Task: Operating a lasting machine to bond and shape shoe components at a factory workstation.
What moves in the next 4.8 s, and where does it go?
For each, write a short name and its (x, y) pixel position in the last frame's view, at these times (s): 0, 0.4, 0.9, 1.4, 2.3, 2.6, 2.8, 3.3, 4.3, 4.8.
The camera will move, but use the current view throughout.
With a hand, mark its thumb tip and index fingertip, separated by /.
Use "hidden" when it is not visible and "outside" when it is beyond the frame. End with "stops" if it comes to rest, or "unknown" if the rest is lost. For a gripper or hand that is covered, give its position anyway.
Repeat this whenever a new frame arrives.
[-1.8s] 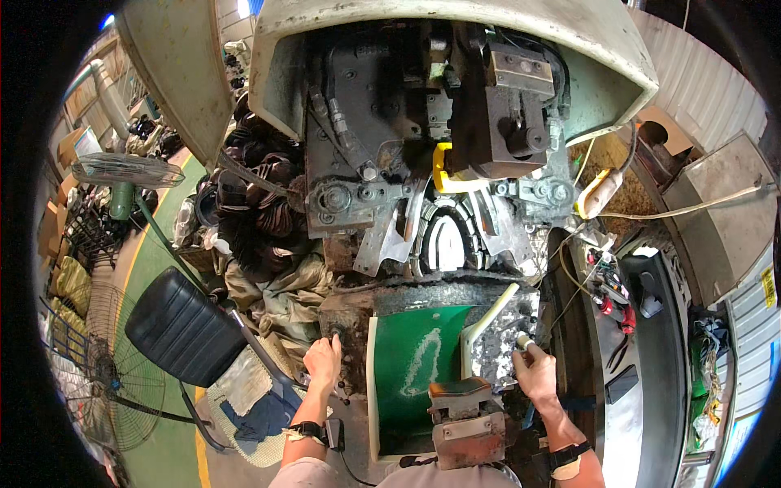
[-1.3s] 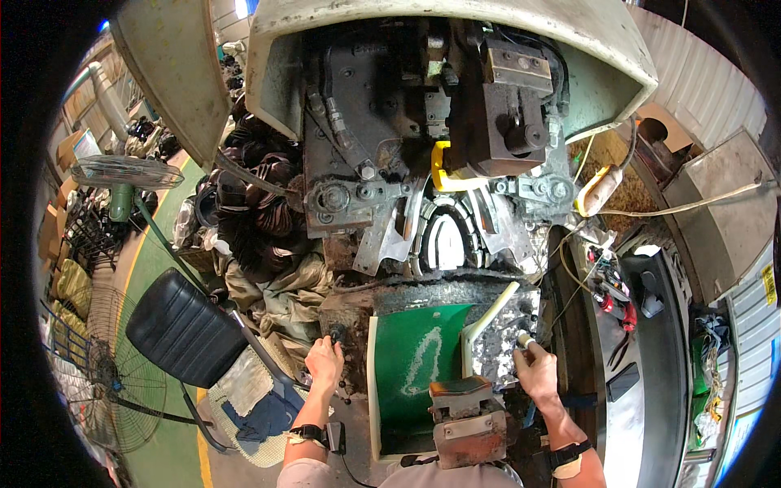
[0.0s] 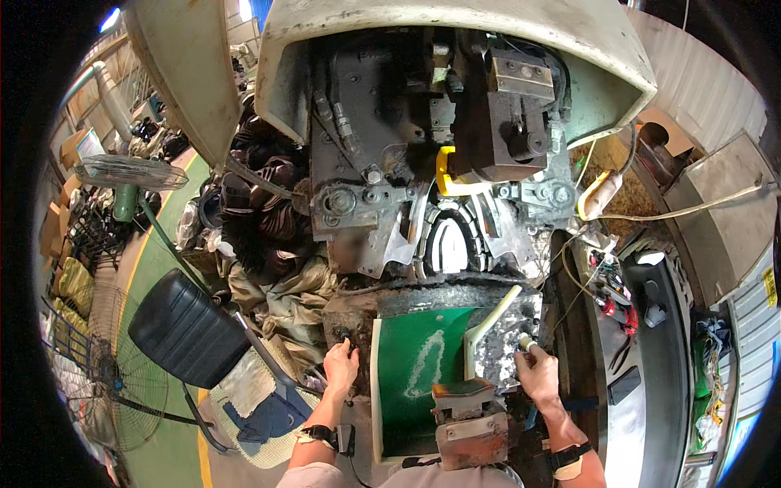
black leather shoe upper: (654, 306) (654, 306) (654, 306) (654, 306) (654, 306) (654, 306) (654, 306) (654, 306) (654, 306) (715, 373)
left hand: (356, 350)/(349, 343) (356, 344)/(348, 345) (355, 336)/(348, 339) (342, 345)/(326, 339) (324, 343)/(316, 342) (346, 341)/(333, 334) (379, 350)/(369, 339) (370, 351)/(362, 338) (624, 373)/(629, 356) (667, 369)/(673, 364)
right hand: (521, 356)/(525, 344) (522, 355)/(525, 344) (523, 354)/(526, 343) (521, 355)/(525, 343) (521, 354)/(523, 344) (525, 352)/(529, 344) (527, 353)/(530, 342) (512, 349)/(512, 354) (594, 460)/(600, 453) (641, 452)/(630, 456)

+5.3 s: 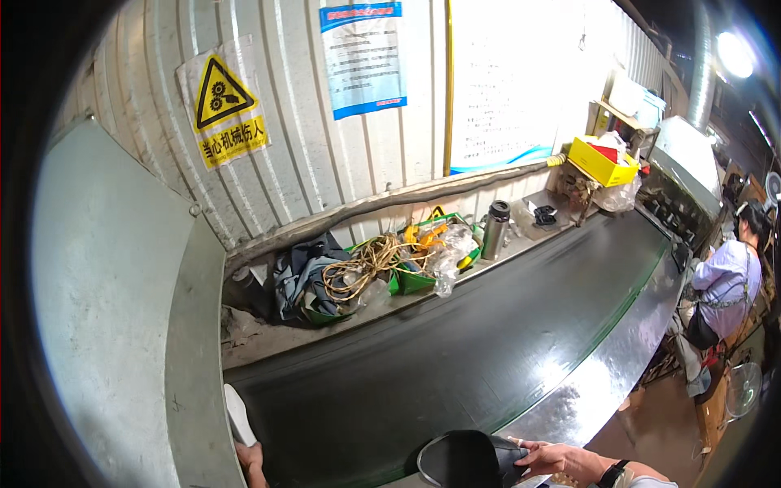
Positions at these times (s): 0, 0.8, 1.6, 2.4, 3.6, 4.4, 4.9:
black leather shoe upper: (470, 461) (540, 410) (507, 467) outside hidden hidden hidden
green shoe last with white insole: (240, 417) (506, 464) (532, 478) outside hidden hidden hidden
left hand: (254, 442)/(229, 434) (538, 487)/(547, 478) (464, 435)/(459, 441) outside unknown
right hand: (518, 461)/(506, 448) (585, 413)/(567, 416) outside/(544, 454) outside/(526, 471) unknown

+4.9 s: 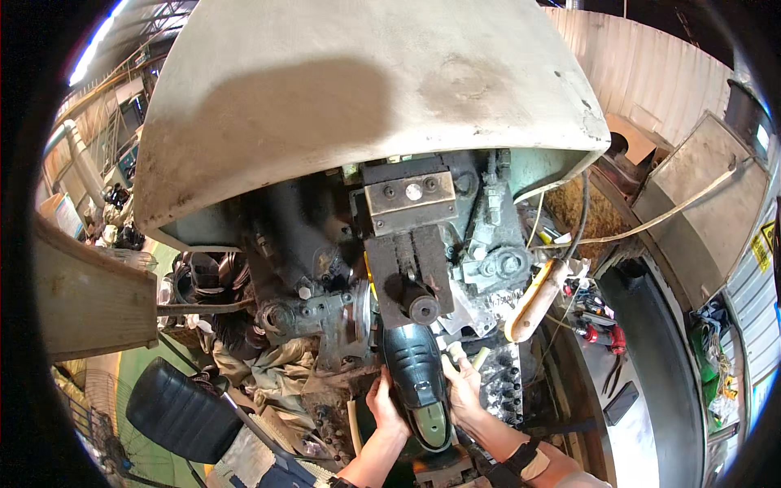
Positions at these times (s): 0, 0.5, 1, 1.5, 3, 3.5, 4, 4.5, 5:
black leather shoe upper: (415, 375) (416, 367) (416, 367) (416, 367) (421, 363) (422, 368) (424, 373) (431, 390) (418, 382)
green shoe last with white insole: (427, 416) (430, 415) (430, 415) (430, 415) (433, 406) (434, 411) (435, 413) (442, 424) (426, 420)
left hand: (384, 367)/(398, 369) (317, 424)/(318, 425) (328, 454)/(322, 448) (322, 433)/(316, 425) (447, 398)/(396, 367) (446, 400)/(396, 368) (439, 388)/(400, 362) (439, 386)/(415, 360) (385, 383)/(376, 361)
right hand: (444, 359)/(448, 344) (507, 375)/(510, 364) (527, 378)/(547, 363) (547, 363)/(554, 349) (478, 399)/(484, 389) (479, 398)/(485, 387) (479, 399)/(486, 389) (486, 395)/(490, 383) (407, 422)/(452, 360)

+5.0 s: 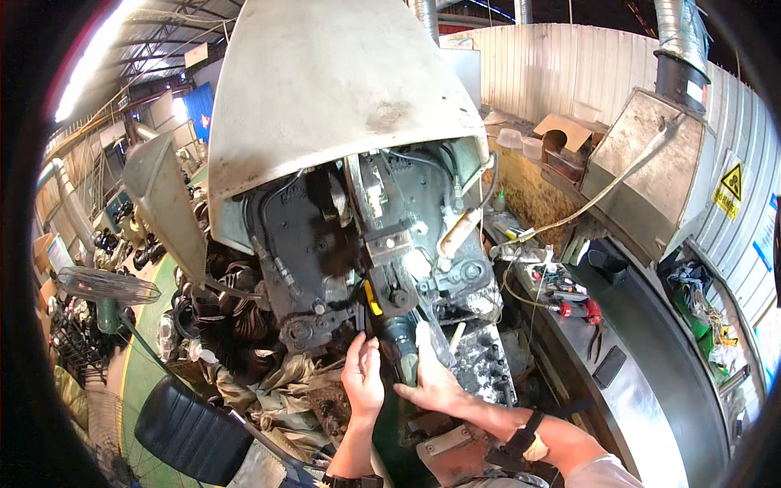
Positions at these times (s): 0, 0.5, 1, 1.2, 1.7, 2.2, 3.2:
black leather shoe upper: (400, 342) (465, 404) (593, 405) (652, 409) (666, 424) (701, 464) (712, 452)
green shoe last with white insole: (408, 364) (497, 451) (640, 436) (700, 411) (687, 420) (702, 464) (712, 453)
left hand: (376, 352)/(367, 335) (462, 384)/(449, 352) (593, 383)/(583, 360) (630, 361)/(634, 370) (632, 393)/(622, 396) (597, 393)/(601, 364) (588, 402)/(597, 365)
right hand: (398, 388)/(429, 329) (484, 465)/(510, 407) (566, 468)/(600, 425) (640, 452)/(645, 420) (669, 432)/(665, 429) unknown

